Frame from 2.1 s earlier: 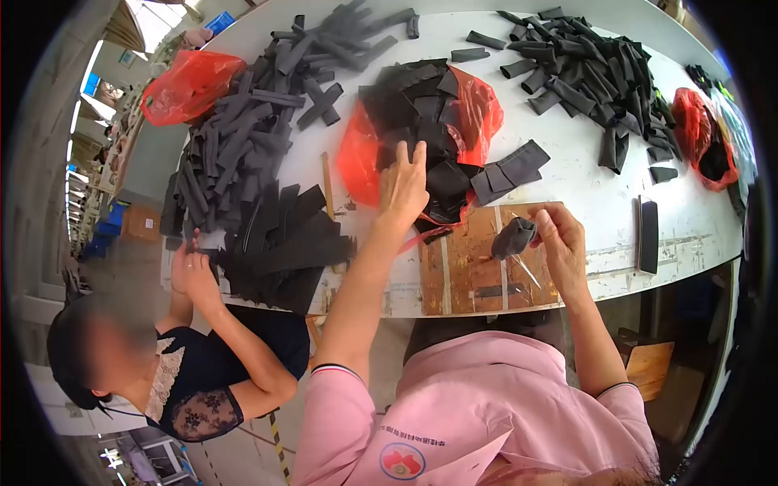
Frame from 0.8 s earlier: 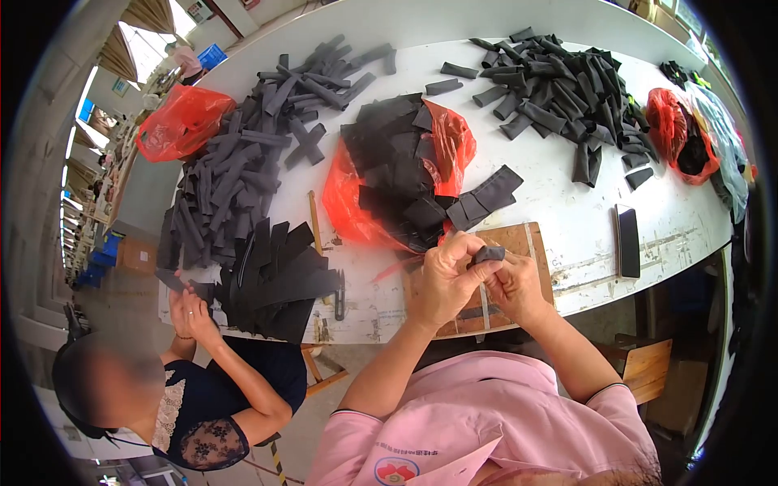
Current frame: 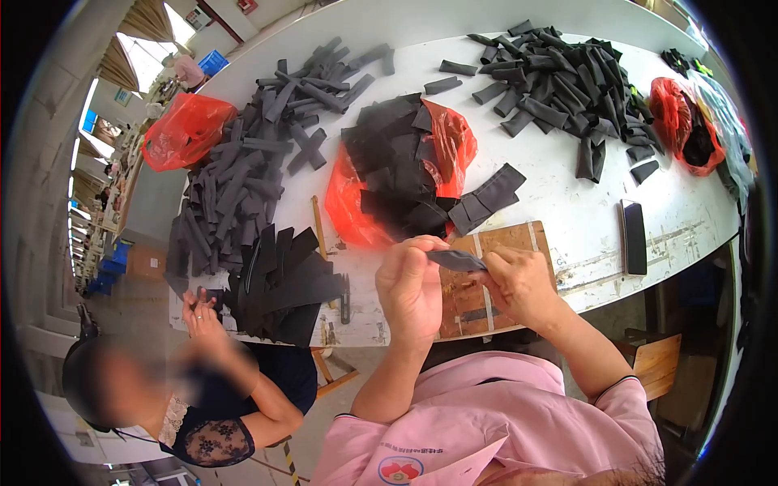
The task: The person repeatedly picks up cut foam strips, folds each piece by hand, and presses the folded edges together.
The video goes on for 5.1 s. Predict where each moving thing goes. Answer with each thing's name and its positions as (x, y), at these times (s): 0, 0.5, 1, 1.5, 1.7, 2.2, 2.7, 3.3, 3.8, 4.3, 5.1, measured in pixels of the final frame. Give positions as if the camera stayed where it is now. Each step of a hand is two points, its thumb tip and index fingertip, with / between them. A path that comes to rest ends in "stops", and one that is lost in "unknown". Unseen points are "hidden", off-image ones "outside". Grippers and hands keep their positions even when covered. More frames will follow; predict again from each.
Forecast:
black fabric sleeve piece: (457, 260) (479, 274) (472, 264) (467, 270) (470, 262) (490, 246) (486, 251) (487, 252) (505, 247) (540, 248) (535, 259)
left hand: (413, 254)/(427, 247) (469, 260)/(472, 249) (470, 259)/(468, 254) (467, 266)/(463, 255) (465, 263)/(459, 258) (318, 401)/(305, 398) outside outside (209, 343)/(187, 322) (127, 283)/(114, 287) (346, 315)/(343, 320)
right hand: (472, 281)/(491, 272) (486, 281)/(495, 284) (482, 265)/(492, 274) (481, 284)/(485, 261) (486, 267)/(491, 263) (506, 274)/(501, 274) (510, 269)/(501, 280) (510, 268)/(504, 280) (512, 262)/(512, 275) (511, 259)/(516, 268) (496, 248)/(502, 256)

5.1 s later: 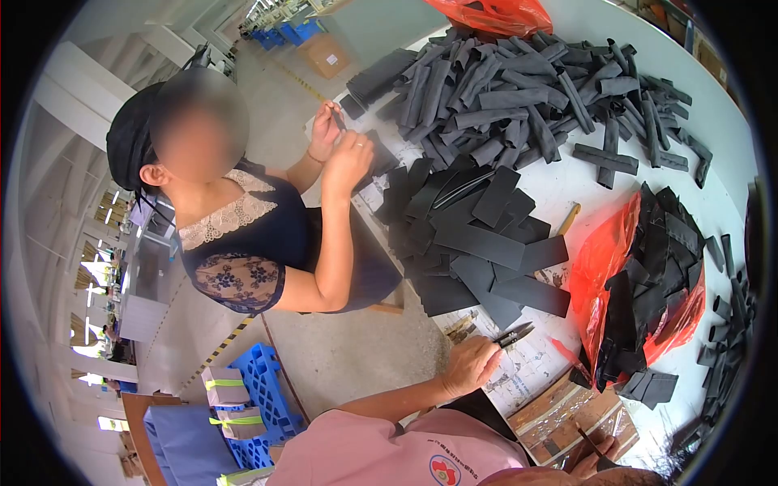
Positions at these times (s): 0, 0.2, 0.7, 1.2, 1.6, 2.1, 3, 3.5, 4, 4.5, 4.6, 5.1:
black fabric sleeve piece: (611, 464) (612, 462) (615, 463) (618, 461) (619, 463) (625, 451) (628, 432) (626, 433) (623, 435) (622, 435) (622, 435) (599, 445)
left hand: (501, 351)/(494, 351) (501, 354)/(496, 353) (501, 354)/(496, 353) (500, 355)/(495, 353) (500, 355)/(495, 354) (498, 357)/(495, 356) (333, 199)/(294, 138) (505, 388)/(489, 389) (509, 402)/(492, 405) (511, 397)/(493, 404) stops
right hand: (614, 427)/(606, 431) (614, 426)/(607, 430) (614, 424)/(608, 428) (613, 424)/(608, 428) (612, 428)/(608, 430) (611, 438)/(609, 439) (610, 443)/(607, 443) (609, 444)/(603, 447) (609, 447)/(602, 451) (609, 446)/(602, 451) (608, 446)/(601, 452) (615, 451)/(607, 451)

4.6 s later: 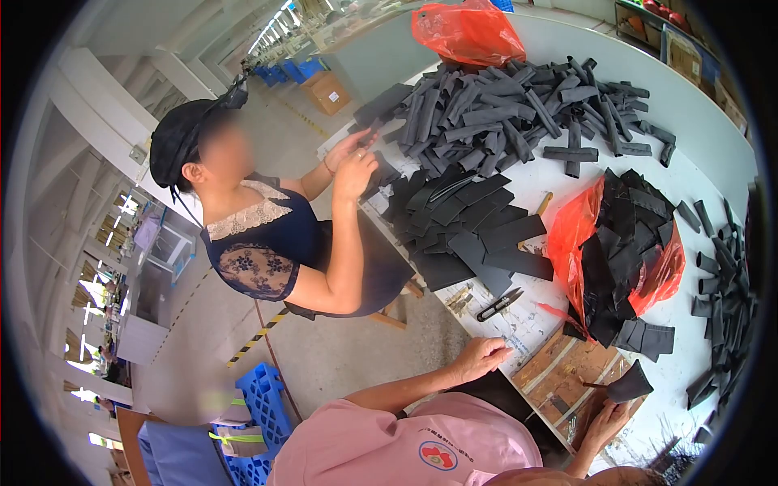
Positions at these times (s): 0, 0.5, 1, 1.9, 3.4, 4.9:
black fabric sleeve piece: (628, 384) (607, 395) (632, 385) hidden hidden hidden
black fabric sleeve piece: hidden hidden hidden (593, 331) (561, 369) (529, 353)
left hand: (511, 350)/(496, 362) (508, 350)/(502, 361) (510, 350)/(501, 363) (589, 343)/(593, 331) (533, 371)/(533, 375) (541, 371)/(542, 354)
right hand: (617, 396)/(612, 405) (625, 396)/(617, 401) (615, 394)/(640, 376) (647, 411)/(656, 404) (552, 365)/(558, 353) (553, 382)/(554, 370)

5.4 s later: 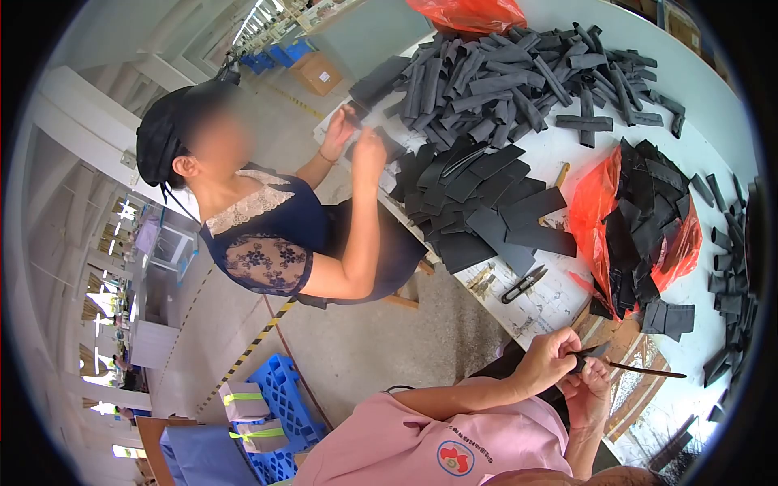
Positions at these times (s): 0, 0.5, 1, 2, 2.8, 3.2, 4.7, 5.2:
black fabric sleeve piece: (586, 357) (573, 397) (589, 384) (639, 355) (633, 368) (626, 358) (628, 367) hidden
left hand: (571, 355)/(575, 348) (561, 400)/(589, 380) (586, 382)/(592, 376) (677, 343)/(685, 339) (669, 382)/(682, 370) (657, 373)/(665, 366) (678, 384)/(684, 372) (657, 336)/(660, 331)
right hand: (588, 364)/(586, 364) (593, 379)/(584, 378) (604, 383)/(602, 388) (688, 363)/(672, 375) (674, 367)/(659, 367) (637, 383)/(647, 384) (645, 382)/(652, 391) unknown

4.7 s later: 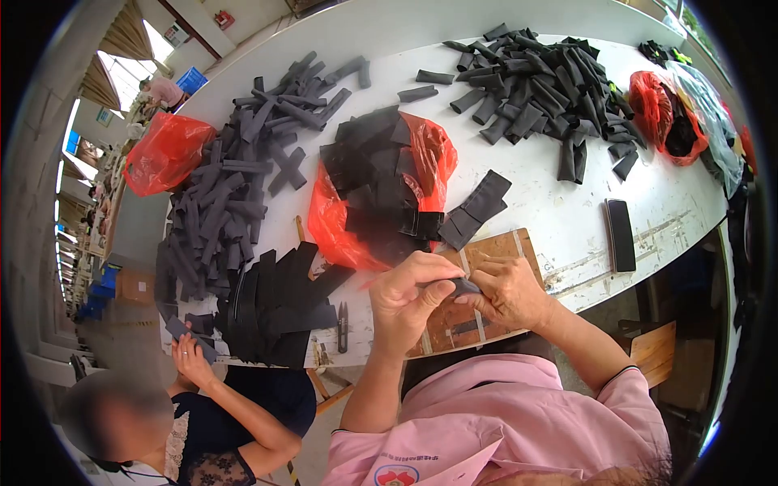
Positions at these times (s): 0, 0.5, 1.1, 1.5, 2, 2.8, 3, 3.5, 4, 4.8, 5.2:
black fabric sleeve piece: (462, 289) (530, 70) (458, 140) stops
black fabric sleeve piece: (474, 209) (474, 209) (468, 206) (494, 243) (494, 329) (426, 355) (423, 355) (426, 355) (458, 338) (443, 347) (424, 336)
black fabric sleeve piece: (489, 192) (489, 192) (487, 189) (517, 207) (505, 289) (493, 198) (460, 200) (431, 224) stops
left hand: (457, 289)/(456, 272) (405, 279)/(413, 267) (432, 324)/(437, 320) (464, 330)/(468, 321) (489, 317)/(489, 306) (414, 353)/(420, 356) (412, 356)/(418, 360) (422, 358)/(423, 358) (464, 347)/(461, 347) (450, 352)/(451, 352) (439, 351)/(435, 344)
right hand: (461, 299)/(484, 291) (532, 85)/(521, 126) (493, 202)/(484, 198) (518, 219)/(510, 217) (508, 303)/(497, 301) (509, 181)/(507, 179) (476, 184)/(471, 182) (443, 189)/(446, 188) (482, 348)/(482, 332) (465, 334)/(473, 316) (461, 350)/(457, 340)

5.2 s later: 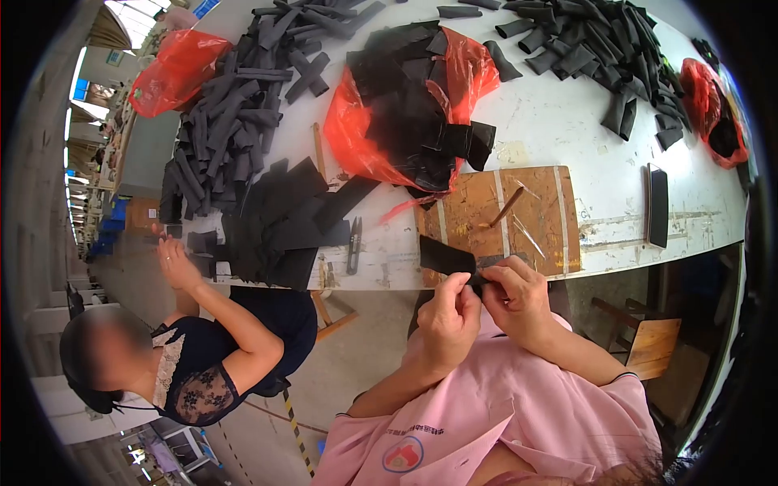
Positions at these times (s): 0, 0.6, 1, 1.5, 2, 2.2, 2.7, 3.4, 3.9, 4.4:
black fabric sleeve piece: (452, 261) (487, 244) (514, 272) (516, 301) (498, 198) (493, 201) (521, 200) (520, 197) (527, 206) (495, 201)
left hand: (466, 284)/(463, 274) (465, 272)/(459, 255) (504, 282)/(497, 248) (503, 296)/(503, 224) (474, 187)/(484, 162) (468, 189)/(476, 167) (509, 207)/(502, 195) (539, 211)/(533, 201) (526, 209)/(528, 174) (505, 196)/(508, 181)
right hand: (489, 286)/(487, 273) (485, 276)/(489, 282) (522, 271)/(520, 271) (530, 260)/(534, 269) (511, 176)/(514, 203) (506, 179)/(514, 203) (516, 206)/(520, 185) (510, 222)/(517, 219) (506, 223)/(515, 212) (498, 224)/(524, 219)

